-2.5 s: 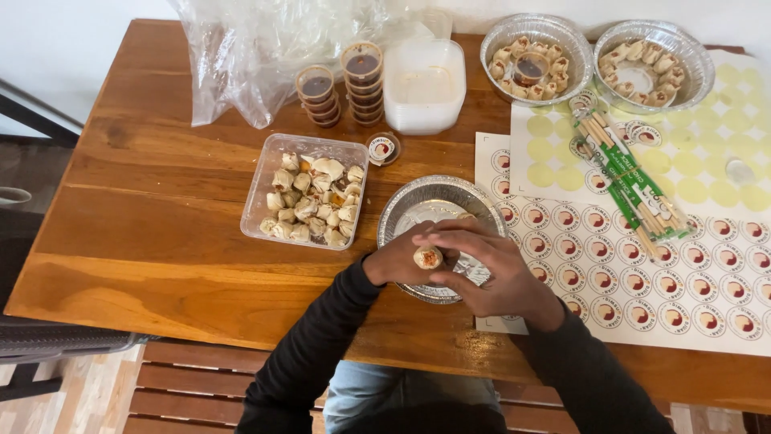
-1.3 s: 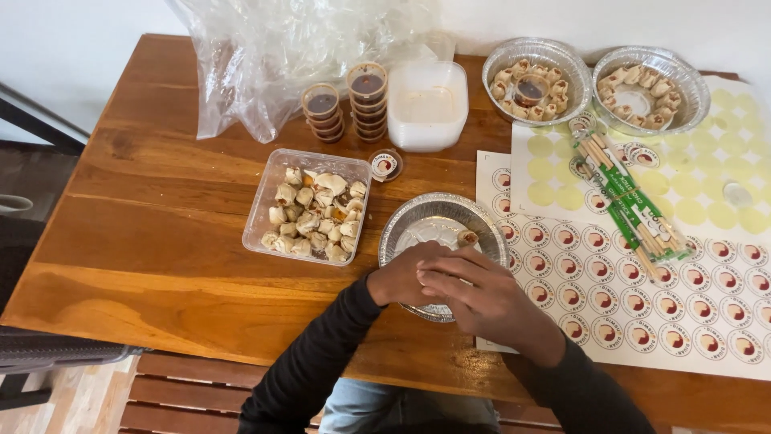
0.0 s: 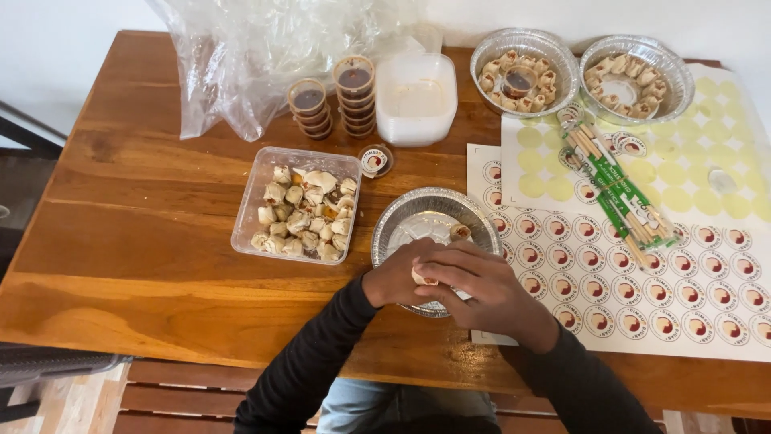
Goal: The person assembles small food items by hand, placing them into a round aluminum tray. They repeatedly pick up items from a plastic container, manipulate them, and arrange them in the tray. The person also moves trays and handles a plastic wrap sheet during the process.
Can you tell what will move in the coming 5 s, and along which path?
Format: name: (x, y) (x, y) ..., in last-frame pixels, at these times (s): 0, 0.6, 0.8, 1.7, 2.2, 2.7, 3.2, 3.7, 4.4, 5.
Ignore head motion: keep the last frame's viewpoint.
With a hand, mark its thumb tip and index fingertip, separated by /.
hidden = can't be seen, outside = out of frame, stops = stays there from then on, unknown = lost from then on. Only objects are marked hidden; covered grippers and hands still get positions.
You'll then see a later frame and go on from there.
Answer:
left hand: (451, 289)/(444, 279) (455, 290)/(448, 284) (464, 291)/(454, 282) (453, 288)/(455, 280) (448, 293)/(451, 282) (448, 284)/(447, 283) (452, 297)/(460, 278) (523, 285)/(533, 265) (459, 299)/(460, 288) (462, 297)/(455, 287)
right hand: (417, 292)/(410, 272) (418, 290)/(411, 275) (424, 299)/(417, 261) (430, 301)/(419, 259) (430, 301)/(421, 248) (439, 294)/(425, 250) (420, 301)/(422, 250) (436, 298)/(426, 258) (427, 313)/(421, 268) (418, 303)/(423, 267)

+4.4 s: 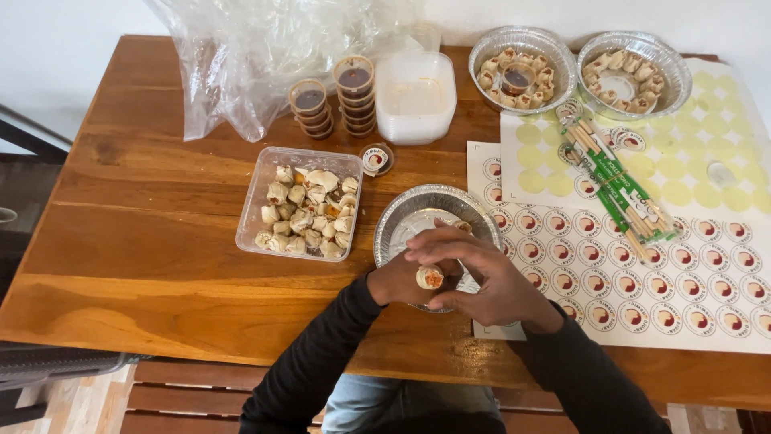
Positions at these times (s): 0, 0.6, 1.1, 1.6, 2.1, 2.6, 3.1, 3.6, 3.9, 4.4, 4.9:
small dumpling with orange topping: (430, 277) (426, 273) (425, 271) (425, 269) (423, 268) (425, 267) (425, 268) (426, 270) (426, 267) stops
left hand: (457, 293)/(458, 283) (461, 291)/(454, 282) (460, 286)/(459, 273) (459, 278)/(460, 272) (460, 279)/(454, 278) (460, 288)/(452, 279) (454, 293)/(454, 277) (457, 283)/(454, 276) (463, 276)/(468, 263) (463, 279)/(454, 275) (454, 281)/(449, 277)
right hand: (424, 307)/(417, 262) (415, 296)/(420, 261) (418, 291)/(421, 256) (418, 288)/(417, 252) (426, 287)/(412, 259) (413, 290)/(417, 250) (421, 287)/(422, 255) (424, 287)/(418, 256) (417, 290)/(421, 263) (415, 283)/(422, 274) (418, 277)/(421, 270)

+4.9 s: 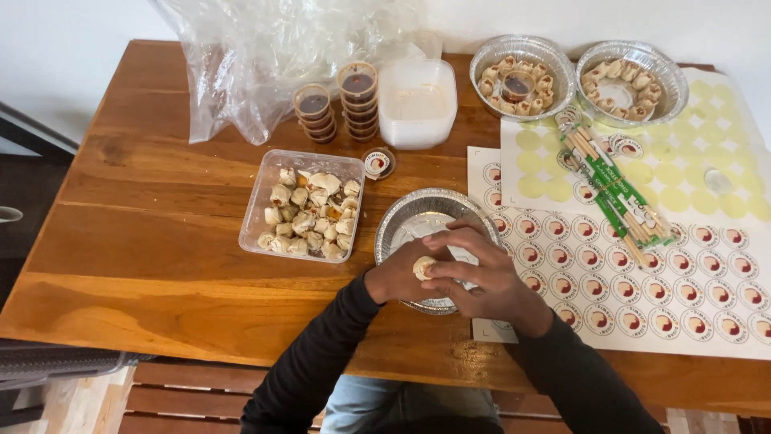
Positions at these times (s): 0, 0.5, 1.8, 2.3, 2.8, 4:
left hand: (455, 287)/(451, 283) (462, 285)/(455, 277) (467, 281)/(470, 264) (469, 284)/(471, 266) (467, 283)/(468, 268) (459, 295)/(456, 282)
right hand: (421, 282)/(424, 275) (417, 283)/(421, 276) (421, 282)/(419, 252) (426, 287)/(417, 246) (425, 293)/(412, 249) (420, 299)/(416, 258)

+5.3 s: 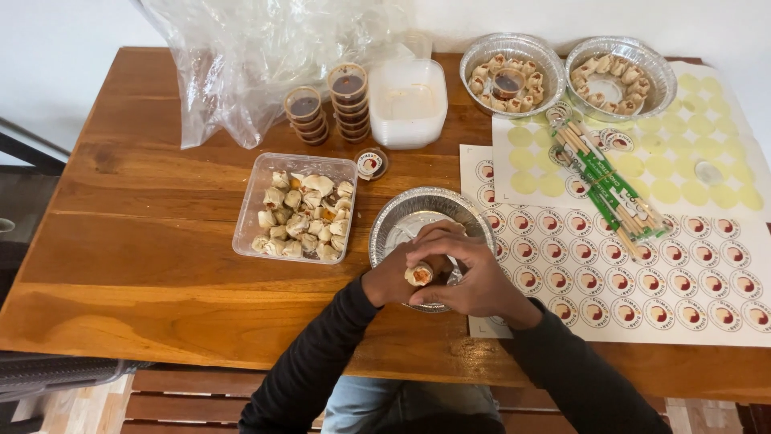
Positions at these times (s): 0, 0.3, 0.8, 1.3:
left hand: (460, 302)/(459, 259) (473, 275)/(464, 234) (457, 290)/(458, 273) (457, 291)/(461, 268)

